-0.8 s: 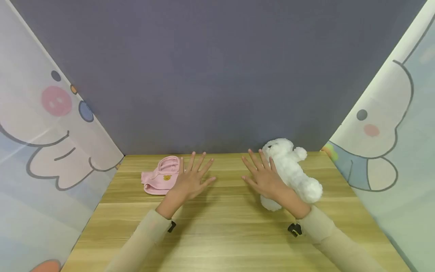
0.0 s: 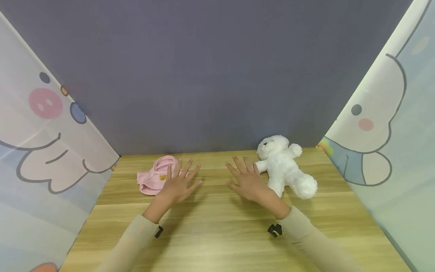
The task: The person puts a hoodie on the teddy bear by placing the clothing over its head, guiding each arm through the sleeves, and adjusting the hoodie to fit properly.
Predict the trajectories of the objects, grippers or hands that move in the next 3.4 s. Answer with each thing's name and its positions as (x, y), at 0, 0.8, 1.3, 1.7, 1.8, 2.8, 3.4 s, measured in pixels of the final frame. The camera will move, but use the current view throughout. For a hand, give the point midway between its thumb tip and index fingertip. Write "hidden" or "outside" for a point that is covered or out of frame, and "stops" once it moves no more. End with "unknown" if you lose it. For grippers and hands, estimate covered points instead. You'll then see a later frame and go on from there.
small pink hoodie: (158, 176) (158, 176) (158, 176) (166, 175) (166, 174) (164, 172) (171, 170)
left hand: (198, 174) (161, 183) (152, 182) (151, 185) (150, 185) (151, 183) (155, 180)
right hand: (225, 174) (191, 181) (171, 184) (170, 185) (170, 186) (174, 184) (182, 174)

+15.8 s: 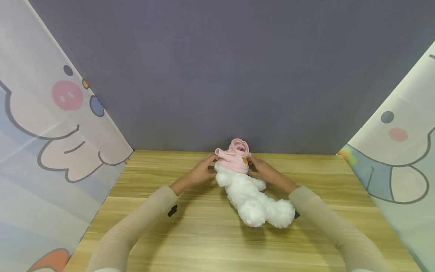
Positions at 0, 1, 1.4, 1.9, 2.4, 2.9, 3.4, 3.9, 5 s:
small pink hoodie: (234, 159) (224, 161) (221, 163) (218, 158) (215, 160) (215, 160) (211, 159) (218, 156) (220, 153)
white teddy bear: (243, 189) (230, 188) (222, 196) (219, 195) (216, 199) (214, 201) (220, 200) (223, 195) (226, 187)
left hand: (220, 168) (208, 173) (204, 179) (202, 173) (206, 177) (208, 176) (208, 175) (215, 170) (209, 161)
right hand: (247, 169) (238, 169) (236, 171) (238, 167) (232, 164) (229, 169) (227, 158) (235, 159) (225, 160)

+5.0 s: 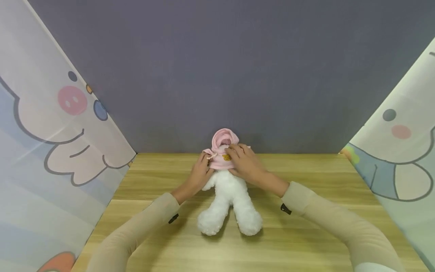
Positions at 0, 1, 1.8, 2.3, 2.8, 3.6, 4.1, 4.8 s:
small pink hoodie: (222, 154) (223, 157) (231, 157) (235, 154) (227, 171) (230, 167) (231, 162) (225, 165)
left hand: (212, 162) (218, 179) (218, 174) (231, 162) (221, 162) (227, 166) (230, 161) (229, 161)
right hand: (228, 161) (227, 171) (233, 169) (237, 169) (230, 181) (233, 179) (234, 175) (224, 176)

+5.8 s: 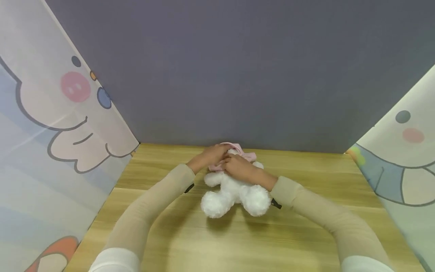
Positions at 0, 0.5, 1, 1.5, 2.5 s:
right hand: (222, 175) (224, 180) (241, 167) (238, 169) (240, 152)

